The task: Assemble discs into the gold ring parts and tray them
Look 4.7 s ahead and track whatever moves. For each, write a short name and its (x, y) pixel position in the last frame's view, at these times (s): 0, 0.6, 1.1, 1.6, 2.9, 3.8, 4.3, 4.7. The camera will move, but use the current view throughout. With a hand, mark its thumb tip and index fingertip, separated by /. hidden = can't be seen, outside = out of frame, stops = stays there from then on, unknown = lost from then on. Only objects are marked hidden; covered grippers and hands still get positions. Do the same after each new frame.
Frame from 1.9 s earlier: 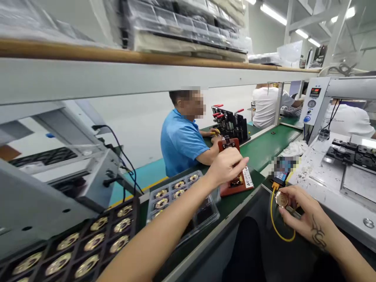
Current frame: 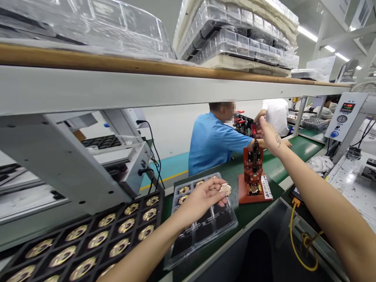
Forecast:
gold ring part: (225, 190) (233, 209) (243, 220) (149, 236) hidden hidden hidden hidden
gold ring part: hidden hidden hidden hidden (225, 195) outside hidden hidden
red-handled press lever: (256, 144) (260, 161) stops
left hand: (229, 193)/(226, 185) (238, 214)/(237, 201) (244, 220)/(244, 209) (156, 237)/(154, 239) (226, 201)/(224, 201) outside outside unknown

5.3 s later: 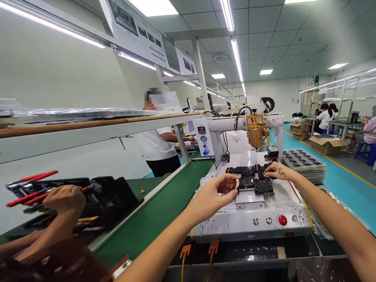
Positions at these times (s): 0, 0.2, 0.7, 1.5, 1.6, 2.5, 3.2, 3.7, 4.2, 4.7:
gold ring part: (266, 172) (267, 172) (261, 166) stops
gold ring part: (234, 184) (232, 194) (256, 274) (247, 281) (246, 281) (245, 257) (245, 272) outside (240, 273) (241, 278)
clear plastic strip: hidden hidden (269, 252) hidden hidden (259, 254) (265, 260) (240, 256) (246, 258) (243, 254)
left hand: (238, 191)/(239, 182) (234, 200)/(236, 191) outside/(261, 277) outside/(253, 274) outside/(254, 275) (248, 268)/(249, 253) outside/(249, 267) outside/(249, 278) outside/(247, 267) outside/(249, 269)
right hand: (264, 173)/(265, 173) (264, 171)/(266, 171) (300, 224)/(306, 223) (256, 261)/(252, 256) (254, 264)/(250, 258) (271, 268)/(265, 269) (286, 197)/(287, 199) (254, 261)/(242, 258) (251, 260)/(244, 256) (250, 269)/(243, 265)

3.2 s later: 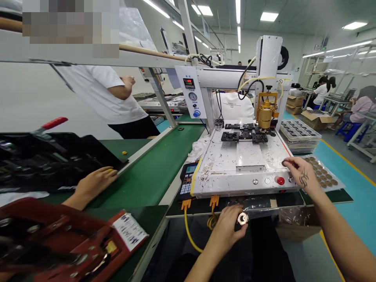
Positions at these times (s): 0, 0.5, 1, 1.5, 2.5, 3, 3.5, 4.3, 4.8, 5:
gold ring part: (243, 219) (243, 228) (239, 220) (239, 223) (243, 226) (234, 226) (232, 226) (234, 269) (236, 247) (236, 242)
clear plastic strip: (258, 210) (237, 208) (241, 208) (239, 206) (241, 209) (236, 209) (246, 214) hidden hidden hidden
left hand: (241, 225)/(245, 215) (242, 236)/(245, 222) (239, 229)/(243, 215) (237, 232)/(244, 216) (242, 237)/(245, 223) (233, 236)/(238, 221) (231, 236)/(236, 225) outside/(238, 266) (241, 255)/(238, 242) (240, 247)/(236, 234)
right hand: (284, 163)/(284, 165) (250, 211)/(239, 209) (245, 210)/(240, 207) (245, 216)/(238, 214) (249, 208)/(241, 211) (239, 215)/(236, 214) (247, 233)/(244, 235) unknown

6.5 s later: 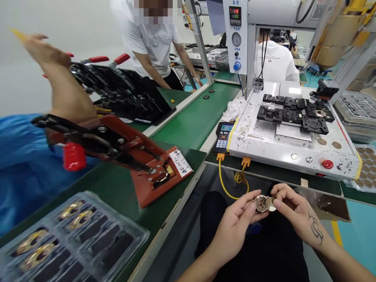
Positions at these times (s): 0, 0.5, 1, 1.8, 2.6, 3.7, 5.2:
gold ring part: (261, 204) (261, 204) (266, 205) stops
thin bronze disc: (271, 204) (282, 199) (289, 216) (290, 217) (288, 216) (288, 215) (270, 207)
left hand: (258, 203)/(263, 192) (262, 210)/(262, 192) (273, 220)/(267, 193) (274, 223)/(268, 195) (274, 222)/(269, 196) (275, 223)/(269, 196) (265, 206)/(269, 195)
right hand: (274, 200)/(278, 209) (285, 197)/(287, 204) (294, 212)/(297, 221) (295, 213)/(299, 223) (293, 213)/(296, 221) (293, 212)/(296, 220) (275, 204)/(279, 213)

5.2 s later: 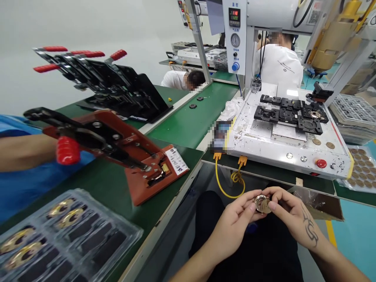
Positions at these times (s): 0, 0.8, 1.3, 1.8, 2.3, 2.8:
gold ring part: (262, 204) (262, 204) (257, 202) (248, 200) (236, 203) (209, 166)
thin bronze disc: (265, 205) (262, 205) (255, 203) (249, 201) (236, 204) (209, 166)
left hand: (259, 203)/(265, 193) (261, 206)/(266, 194) (257, 206)/(258, 187) (251, 204)/(250, 204) (236, 207)/(237, 208) (85, 133)/(52, 172)
right hand: (269, 202)/(274, 211) (265, 201)/(269, 209) (261, 204)/(255, 199) (249, 199)/(248, 199) (242, 212)/(228, 200) (207, 174)/(204, 159)

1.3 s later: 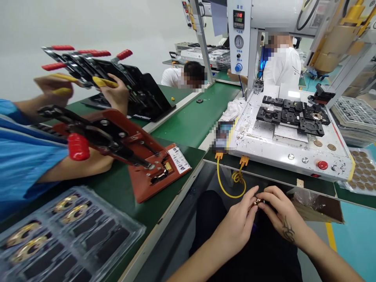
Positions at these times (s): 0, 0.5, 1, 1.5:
gold ring part: (258, 201) (250, 199) (238, 202) (212, 165)
thin bronze disc: (257, 202) (250, 200) (238, 203) (212, 165)
left hand: (258, 206)/(260, 187) (253, 203)/(252, 203) (238, 206)/(239, 207) (98, 130)/(66, 167)
right hand: (262, 204)/(257, 199) (251, 199)/(250, 199) (243, 211)/(230, 199) (210, 173)/(207, 159)

